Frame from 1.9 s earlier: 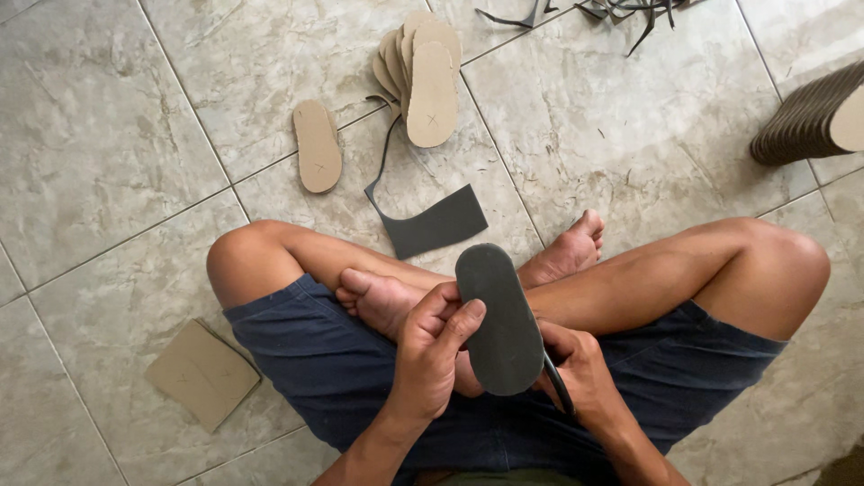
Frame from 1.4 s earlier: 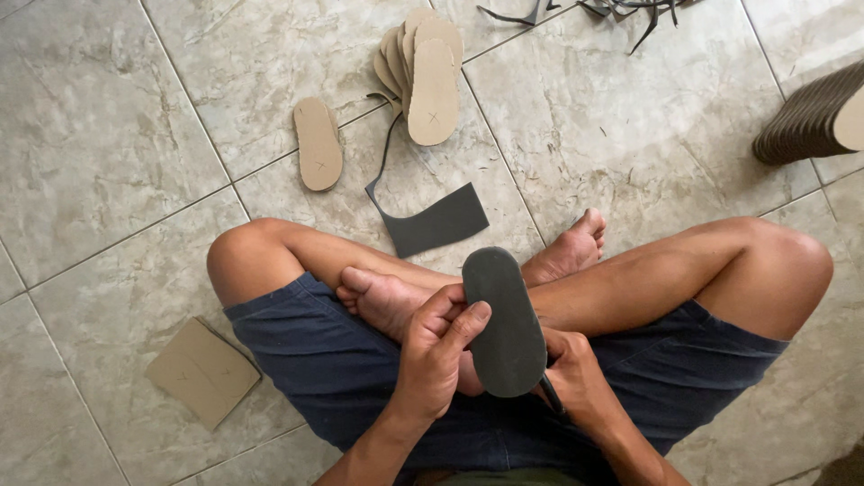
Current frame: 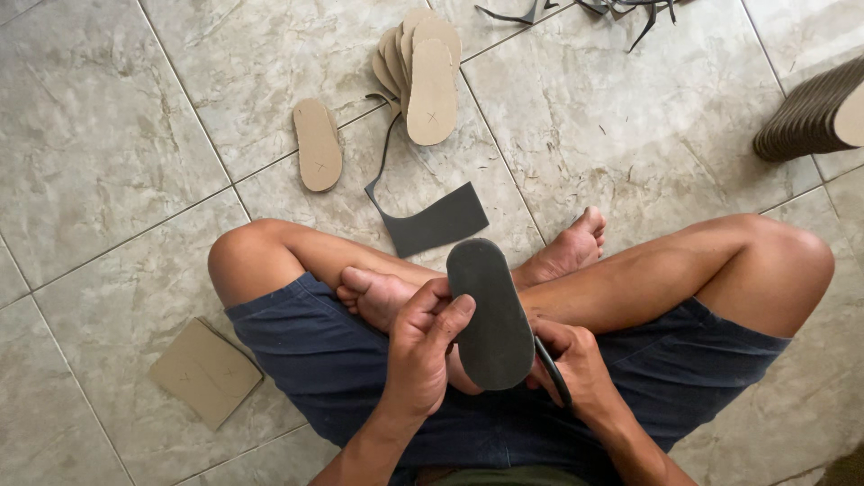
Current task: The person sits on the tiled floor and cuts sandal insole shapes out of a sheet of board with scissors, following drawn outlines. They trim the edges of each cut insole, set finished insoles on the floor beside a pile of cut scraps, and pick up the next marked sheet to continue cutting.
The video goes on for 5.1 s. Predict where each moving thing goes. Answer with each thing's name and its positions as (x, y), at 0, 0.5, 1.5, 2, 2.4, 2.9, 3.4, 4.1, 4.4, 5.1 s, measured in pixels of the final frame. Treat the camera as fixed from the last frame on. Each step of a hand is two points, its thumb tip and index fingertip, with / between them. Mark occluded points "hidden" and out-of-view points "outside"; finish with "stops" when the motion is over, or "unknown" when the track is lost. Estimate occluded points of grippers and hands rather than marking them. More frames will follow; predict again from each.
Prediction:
black scissors: (540, 350) (543, 345) (554, 392) (568, 353) (549, 347) (559, 366) (552, 359) (565, 342) (555, 392) (570, 342)
tan and dark grey insole: (489, 315) (492, 321) (399, 326) (408, 317) (440, 347) hidden (432, 364) hidden (319, 329) (410, 323)
left hand: (466, 301)/(476, 290) (471, 312)/(480, 290) (448, 359)/(468, 364) (444, 312)/(443, 280) (468, 321)/(478, 293) (425, 308)/(424, 272) (468, 339)/(480, 302) (435, 324)/(443, 300) (442, 348)/(458, 354) (453, 315)/(459, 282)
right hand: (514, 349)/(516, 352) (518, 367)/(514, 341) (563, 467)/(547, 404) (551, 387)/(551, 367) (526, 361)/(525, 338) (545, 413)/(533, 361) (519, 376)/(523, 346) (540, 363)/(545, 360) (562, 457)/(540, 404) (541, 370)/(533, 354)

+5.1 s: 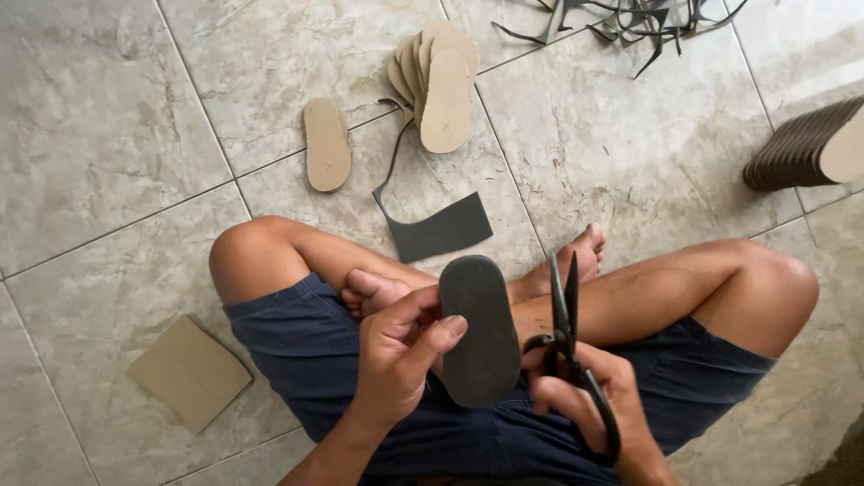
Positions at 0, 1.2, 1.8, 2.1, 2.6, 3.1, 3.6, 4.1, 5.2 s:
black scissors: (567, 355) (546, 356) (570, 303) (571, 302) (567, 296) (560, 262) (568, 256) (513, 250) (532, 246)
tan and dark grey insole: (478, 331) (505, 349) (402, 158) (281, 131) stops
marked tan board sheet with dark grey backing: (441, 229) (441, 229) (441, 229) (441, 229) (431, 229) (479, 246) (515, 277) (491, 244) (486, 255)
left hand: (458, 324)/(464, 291) (472, 324)/(473, 290) (352, 215)/(371, 207) (386, 211)/(397, 197) (474, 221)/(476, 187) (490, 258)/(492, 244) (474, 302)/(478, 271) (473, 199)/(476, 191) (476, 216)/(486, 219)
right hand: (538, 382)/(530, 366) (532, 370)/(541, 347) (556, 306)/(545, 326) (556, 305)/(544, 324) (550, 298)/(543, 316) (548, 266)/(534, 281) (549, 276)/(549, 275) (497, 265)/(495, 268) (518, 252)/(513, 270)

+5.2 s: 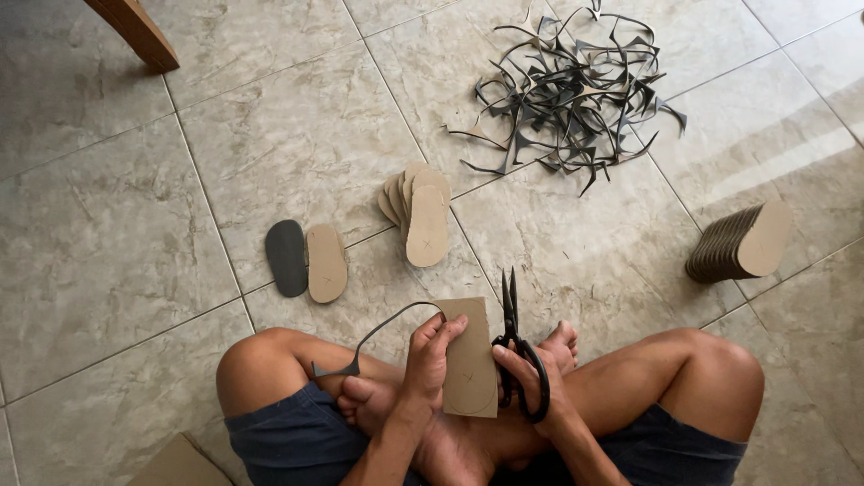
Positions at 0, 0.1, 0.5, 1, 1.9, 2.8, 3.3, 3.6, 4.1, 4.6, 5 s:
black scissors: (513, 343) (511, 344) (509, 340) (506, 340) (513, 344) (495, 353) (489, 351) (490, 352) (500, 346) (503, 347) (495, 348)
marked tan board sheet with dark grey backing: (468, 358) (469, 358) (467, 356) (466, 356) (466, 358) (475, 394) (463, 375) (466, 374) stops
left hand: (460, 319)/(469, 321) (459, 318)/(470, 319) (456, 317)/(465, 319) (454, 317)/(464, 319) (457, 321)/(466, 323) (462, 356)/(473, 353) (445, 331)/(452, 337) (449, 330)/(456, 335) (458, 327)/(466, 332) stops
right hand: (501, 350)/(499, 366) (499, 349)/(497, 367) (493, 349)/(492, 368) (492, 349)/(492, 370) (500, 354)/(495, 360) (477, 364)/(476, 371) (473, 360)/(471, 371) (473, 362)/(469, 364) (483, 358)/(483, 363) (486, 358)/(485, 364) (480, 361)/(480, 369)

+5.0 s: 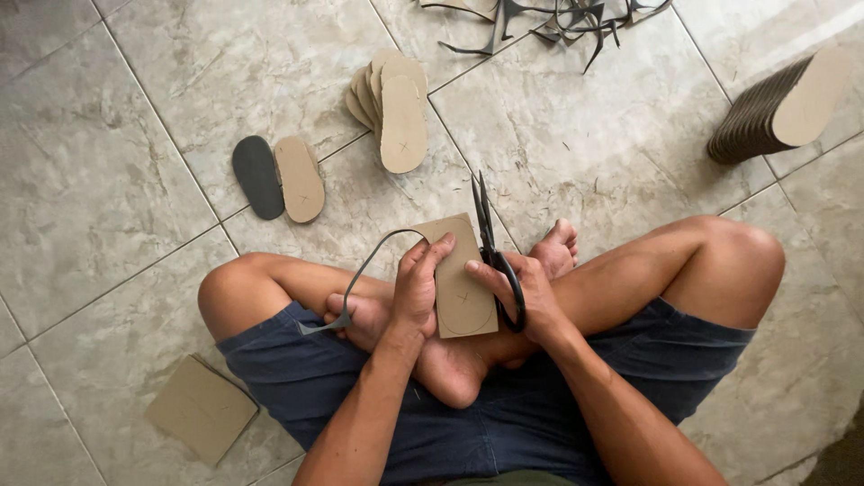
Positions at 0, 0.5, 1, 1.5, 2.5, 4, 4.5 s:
black scissors: (490, 254) (488, 255) (494, 253) (493, 252) (495, 253) (499, 272) (543, 373)
marked tan board sheet with dark grey backing: (460, 277) (459, 277) (463, 275) (464, 275) (464, 279) (442, 286) (474, 346)
left hand: (446, 237)/(454, 244) (445, 238)/(452, 242) (449, 237)/(455, 243) (450, 236)/(455, 245) (453, 237)/(463, 243) (421, 245)/(430, 240) (454, 301)/(466, 293)
right hand: (473, 267)/(476, 276) (471, 270)/(470, 275) (475, 267)/(481, 279) (475, 268)/(480, 278) (480, 269)/(487, 278) (489, 286)/(487, 307) (506, 369)/(489, 332)

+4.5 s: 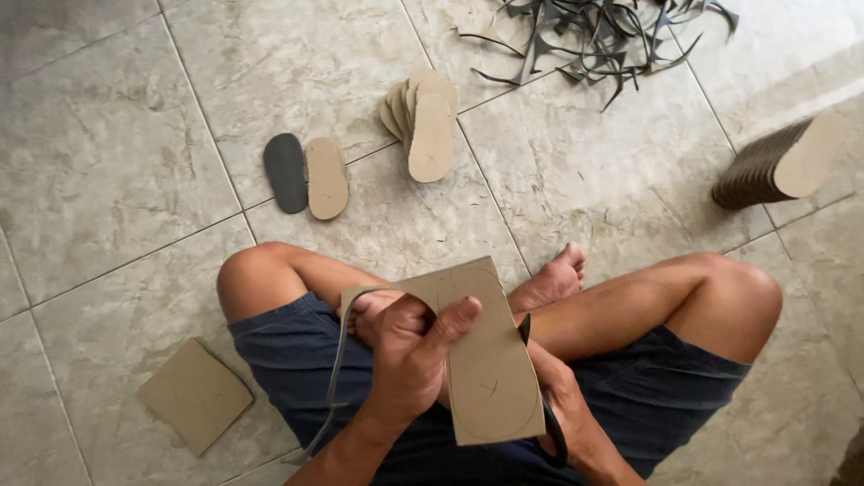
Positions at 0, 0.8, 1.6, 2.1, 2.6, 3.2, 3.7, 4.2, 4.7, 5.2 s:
black scissors: (543, 392) (534, 399) (529, 408) (528, 401) (554, 389) (528, 385) (533, 388) (533, 392) (532, 398) (531, 399)
marked tan board sheet with dark grey backing: (483, 354) (486, 396) (466, 422) (448, 420) (450, 372) (418, 369) (416, 356) (413, 335) (413, 328) (419, 324)
left hand: (470, 308)/(480, 302) (474, 347)/(487, 344) (475, 372)/(483, 381) (477, 366)/(487, 374) (491, 347)/(475, 357) (470, 355)/(478, 343) (470, 346)/(472, 365) (462, 341)/(457, 374) (459, 351)/(461, 352) (461, 345)/(452, 354)
right hand: (507, 384)/(493, 347) (500, 410)/(507, 392) (505, 431)/(506, 408) (507, 431)/(510, 412) (534, 423)/(520, 403) (529, 424)/(495, 372) (533, 429)/(502, 378) (530, 435)/(500, 388) (539, 442)/(500, 387) (547, 448)/(507, 397)

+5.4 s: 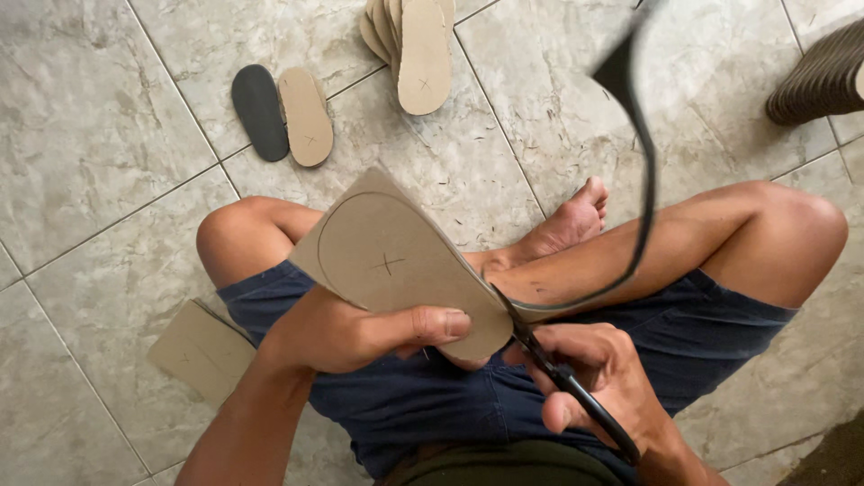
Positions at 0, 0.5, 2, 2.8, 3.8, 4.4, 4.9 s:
black scissors: (540, 355) (536, 357) (534, 357) (535, 349) (527, 333) (524, 335) (522, 324)
marked tan board sheet with dark grey backing: (409, 274) (427, 275) (444, 298) (468, 329) (465, 309) (459, 307) (464, 298)
left hand: (454, 297)/(448, 303) (447, 284)/(450, 288) (450, 290)/(461, 288) (450, 310)/(471, 313) (456, 305)/(474, 329) (450, 291)/(473, 308) (456, 289)/(482, 298)
right hand: (556, 419)/(522, 365) (529, 411)/(517, 361) (509, 380)/(522, 373) (515, 376)/(519, 356) (501, 361)/(493, 337) (496, 359)/(486, 332) (501, 353)/(494, 327)

